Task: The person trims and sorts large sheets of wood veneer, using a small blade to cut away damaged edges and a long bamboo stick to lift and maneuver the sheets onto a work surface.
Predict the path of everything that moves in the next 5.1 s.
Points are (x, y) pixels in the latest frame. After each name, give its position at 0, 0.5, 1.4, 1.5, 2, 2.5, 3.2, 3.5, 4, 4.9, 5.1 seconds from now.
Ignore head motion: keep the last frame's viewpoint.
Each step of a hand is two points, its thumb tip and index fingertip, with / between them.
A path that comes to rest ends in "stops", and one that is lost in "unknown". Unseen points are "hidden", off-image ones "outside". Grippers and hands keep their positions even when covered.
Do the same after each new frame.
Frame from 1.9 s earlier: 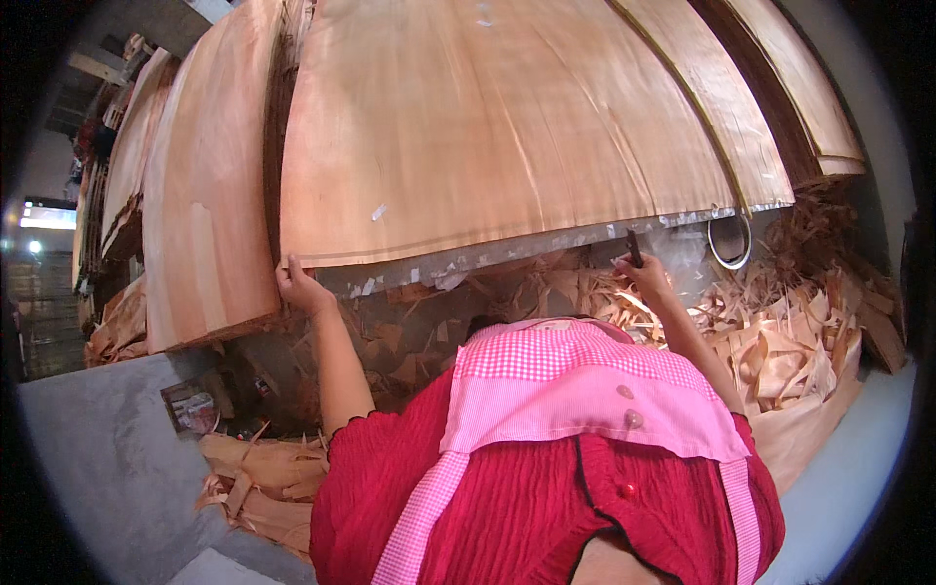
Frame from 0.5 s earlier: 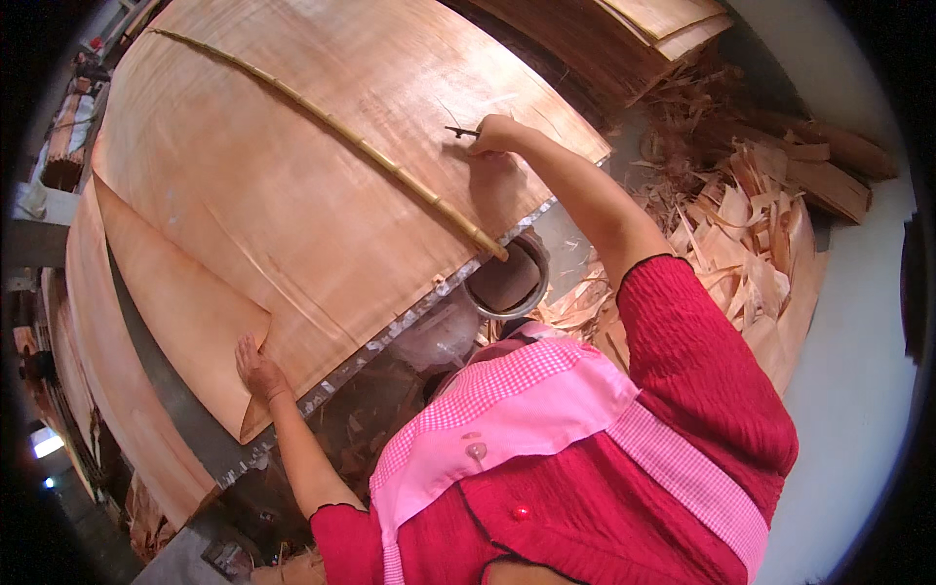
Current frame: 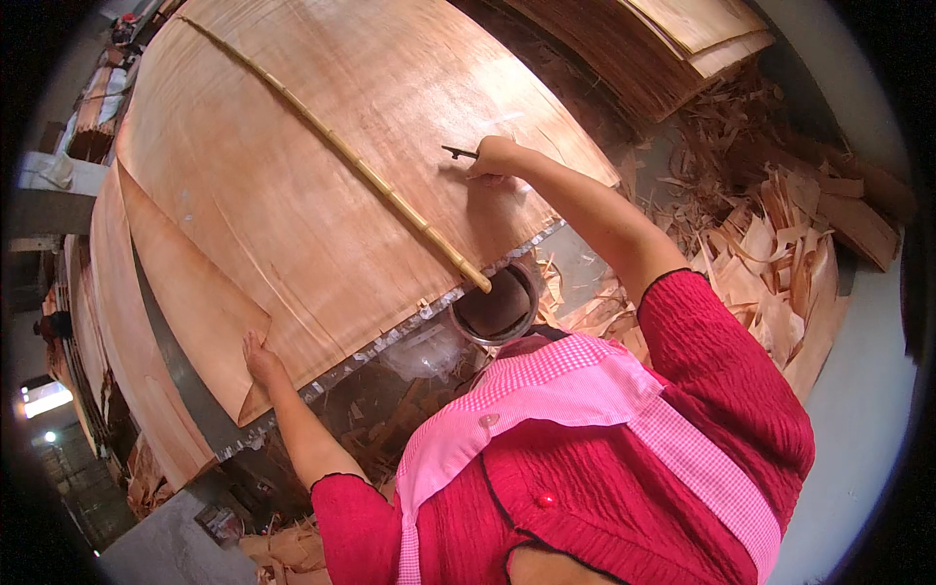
large wide veneer sheet: (336, 183) (332, 180) (237, 194) (224, 204) (212, 204) (281, 152) (358, 112) (488, 56) outside outside outside
long bamboo stick: (341, 148) (341, 148) (225, 165) (201, 196) (337, 394) (334, 375) (492, 292) (670, 181) (790, 117) hidden hidden
small black blade: (459, 152) (481, 142) (387, 275) (360, 320) (297, 265) (351, 239) (419, 192) (617, 95) (765, 73) (763, 14) (769, 16)
left hand: (260, 346)/(252, 333) (263, 341)/(255, 326) (223, 325)/(213, 316) (218, 326)/(207, 315) (283, 320)/(274, 301) (350, 375)/(331, 371) (478, 324)/(457, 304) (503, 269)/(516, 259) (596, 186)/(583, 179) (664, 9)/(663, 11) (691, 21)/(683, 22)
right hand: (468, 177)/(488, 179) (478, 166)/(494, 168) (399, 282)/(398, 273) (367, 325)/(370, 313) (288, 272)/(291, 279) (358, 262)/(371, 261) (399, 218)/(413, 228) (601, 110)/(606, 119) (762, 77)/(758, 79) (762, 18)/(761, 17) (771, 18)/(772, 16)

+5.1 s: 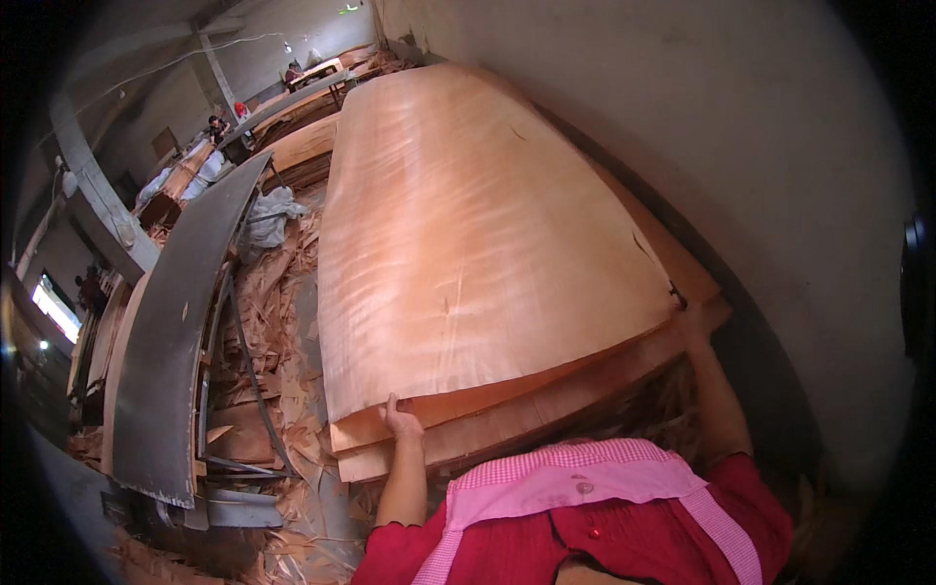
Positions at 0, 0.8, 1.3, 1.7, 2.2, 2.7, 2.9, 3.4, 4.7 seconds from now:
large wide veneer sheet: (468, 241) (496, 249) (520, 252) (543, 260) (547, 280) (513, 306) (512, 304) (532, 246) (518, 304)
small black blade: (679, 297) (692, 313) (695, 314) (685, 304) (688, 305) (696, 301) (700, 304) (691, 303) (701, 307)
left hand: (384, 394)/(387, 391) (414, 413)/(414, 414) (421, 417)/(421, 419) (414, 404)/(419, 404) (432, 415)/(433, 417) (449, 416)/(448, 418) (458, 413)/(455, 417) (441, 419)/(435, 423) (441, 422)/(445, 427)

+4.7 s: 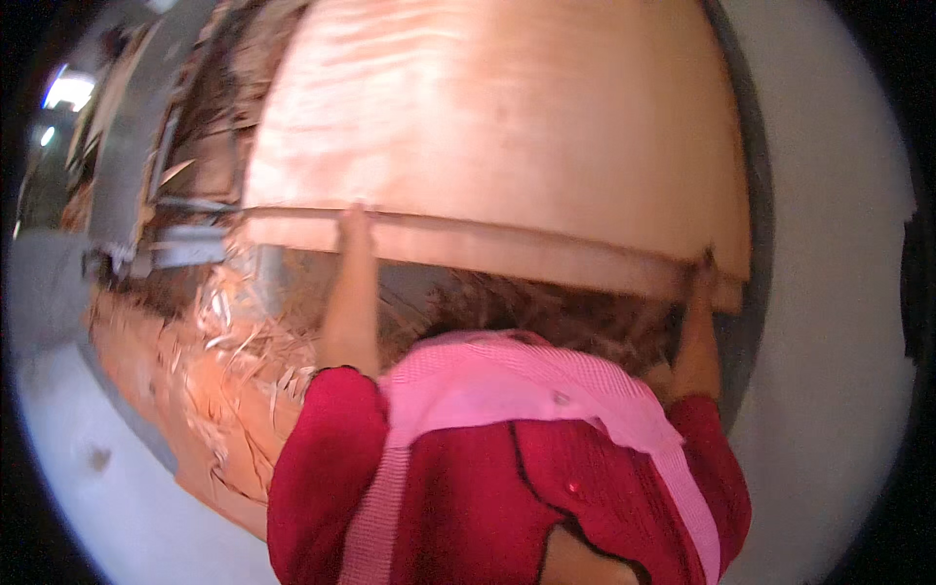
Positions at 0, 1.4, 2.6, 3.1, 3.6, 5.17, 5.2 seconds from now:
large wide veneer sheet: (505, 102) (452, 51) (189, 28) stops
long bamboo stick: hidden (724, 127) (308, 69) (296, 107) (186, 70) (76, 219) (75, 219)
small black blade: (708, 257) (684, 346) (340, 185) (304, 199) (212, 155) (87, 234) (86, 234)
left hand: (359, 200)/(363, 206) (407, 219)/(409, 193) (251, 262)/(249, 247) (221, 299)/(221, 293) (53, 322)/(59, 329) (109, 314)/(114, 313) (107, 311)/(111, 310)
right hand: (701, 247)/(707, 247) (683, 339)/(692, 335) (326, 188)/(331, 191) (299, 197)/(302, 207) (210, 157)/(212, 165) (86, 238)/(89, 240) (85, 238)/(88, 240)

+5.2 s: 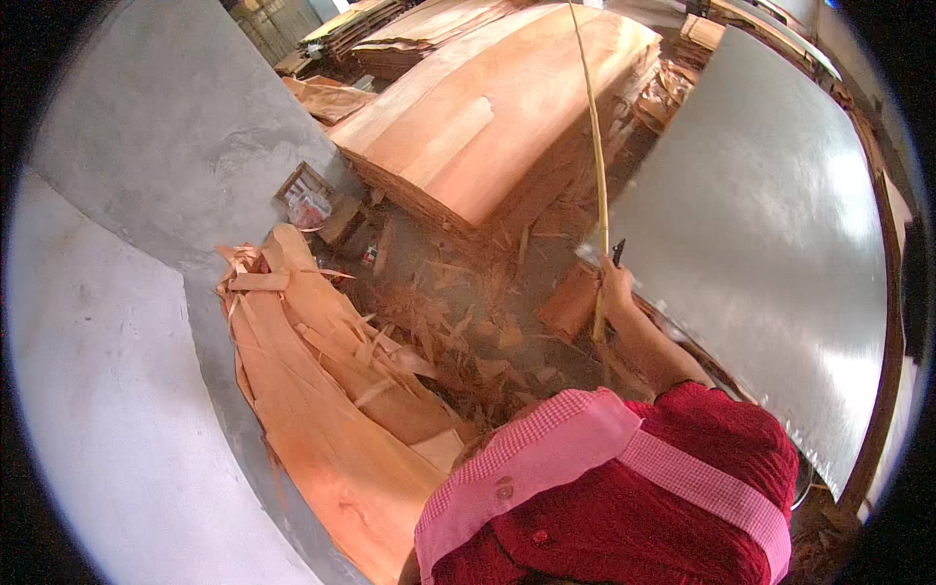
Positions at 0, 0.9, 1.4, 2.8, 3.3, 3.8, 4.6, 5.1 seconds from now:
long bamboo stick: (600, 168) (474, 117) (465, 113) (492, 128) (491, 133) (491, 108) (504, 130) (499, 136)
small black blade: (617, 252) (469, 170) (422, 178) (457, 203) (462, 205) (446, 209) (438, 264) (402, 281)
narrow orange veneer strip: (450, 95) (450, 95) (450, 95) (440, 86) (376, 70) (426, 90) (400, 75) (400, 78)
left hand: (486, 446)/(490, 443) (354, 204)/(355, 203) (369, 172)/(359, 167) (404, 93)/(405, 94) (356, 102)/(358, 104) (353, 168)/(357, 167) (327, 141)/(328, 140) (329, 145)/(330, 145)
right hand: (603, 255)/(603, 267) (460, 171)/(460, 178) (416, 178)/(414, 184) (451, 201)/(450, 209) (457, 203)/(453, 210) (438, 209)/(437, 213) (433, 261)/(429, 267) (393, 277)/(396, 284)

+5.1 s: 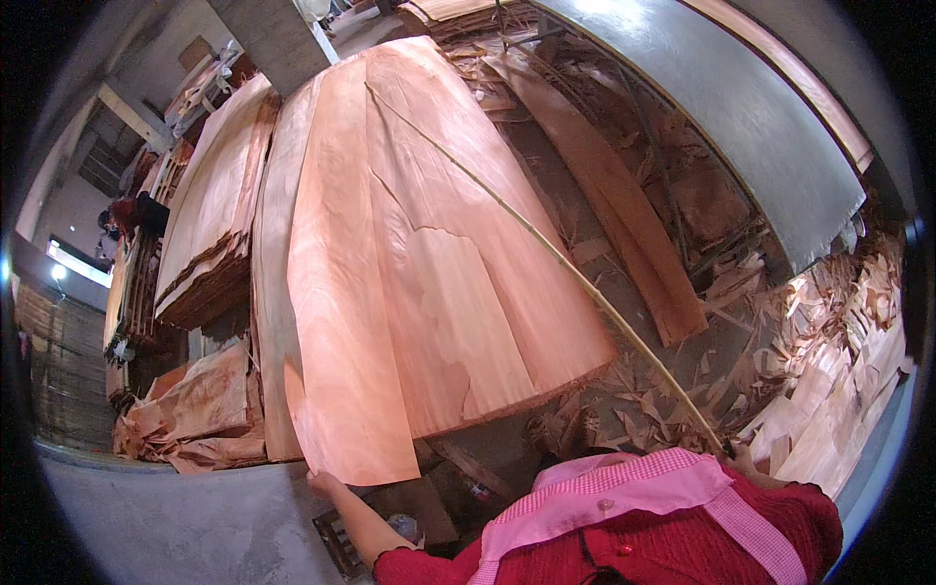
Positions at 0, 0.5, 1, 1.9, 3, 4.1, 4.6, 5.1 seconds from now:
long bamboo stick: (548, 246) (526, 266) (483, 299) (511, 253) (501, 233) (679, 259) (683, 285) (690, 260)
small black blade: (730, 448) (709, 435) (659, 419) (639, 392) (646, 383) (743, 390) (764, 399) (764, 383)
narrow orange veneer strip: (339, 292) (331, 301) (345, 305) (340, 272) (340, 266) (369, 241) stops
cracked veneer sheet with tape patches: (611, 190) (611, 190) (611, 190) (611, 190) (611, 190) (611, 190) (611, 190) (629, 246)
left hand: (318, 470)/(316, 468) (312, 493)/(311, 492) (342, 479)/(338, 478) (379, 466)/(376, 453) (396, 434)/(385, 425) (592, 386)/(586, 371) (707, 321)/(700, 322) (653, 323)/(646, 321)
right hand: (718, 458)/(719, 458) (699, 442)/(700, 441) (645, 430)/(648, 432) (629, 402)/(631, 407) (636, 393)/(639, 400) (738, 390)/(737, 393) (756, 399)/(755, 396) (757, 386)/(759, 389)

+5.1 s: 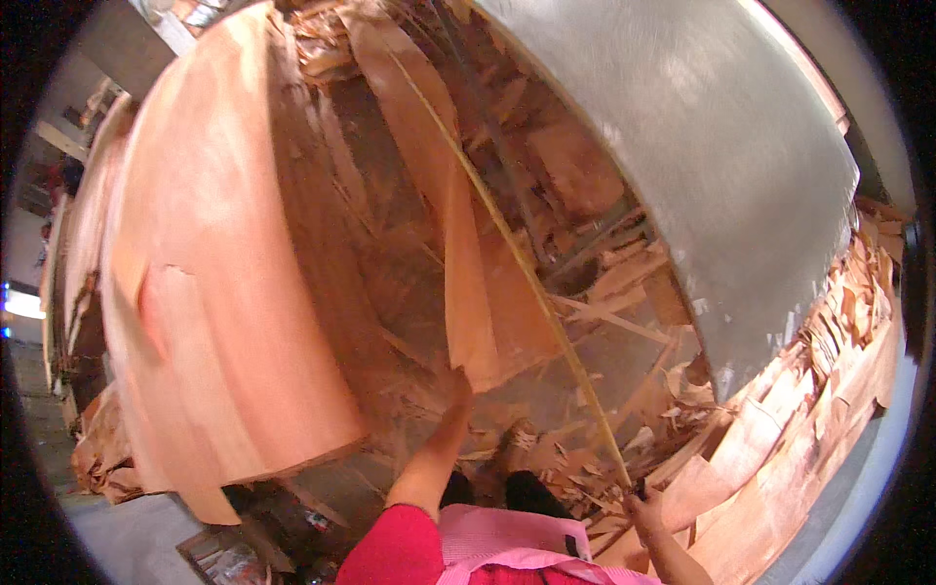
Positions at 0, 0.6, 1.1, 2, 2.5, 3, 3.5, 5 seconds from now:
long bamboo stick: (524, 263) (534, 278) (500, 352) (506, 528) (578, 529) (747, 428) (824, 344) (781, 50)
small black blade: (639, 490) (611, 550) hidden hidden hidden hidden (833, 445) (840, 227)
cracked veneer sheet with tape patches: (461, 227) (316, 234) (304, 231) (353, 256) (378, 181) outside (608, 7) (648, 32)
left hand: (459, 364)/(452, 359) (202, 329)/(201, 321) (131, 289)/(130, 270) (434, 444)/(434, 421) (514, 520)/(513, 485) (697, 233)/(447, 93) (511, 184)/(480, 242) (845, 107)/(842, 106)
right hand: (625, 493)/(627, 498) (603, 552)/(603, 552) outside outside outside (726, 564)/(718, 561) (823, 460)/(812, 464) (839, 229)/(838, 239)

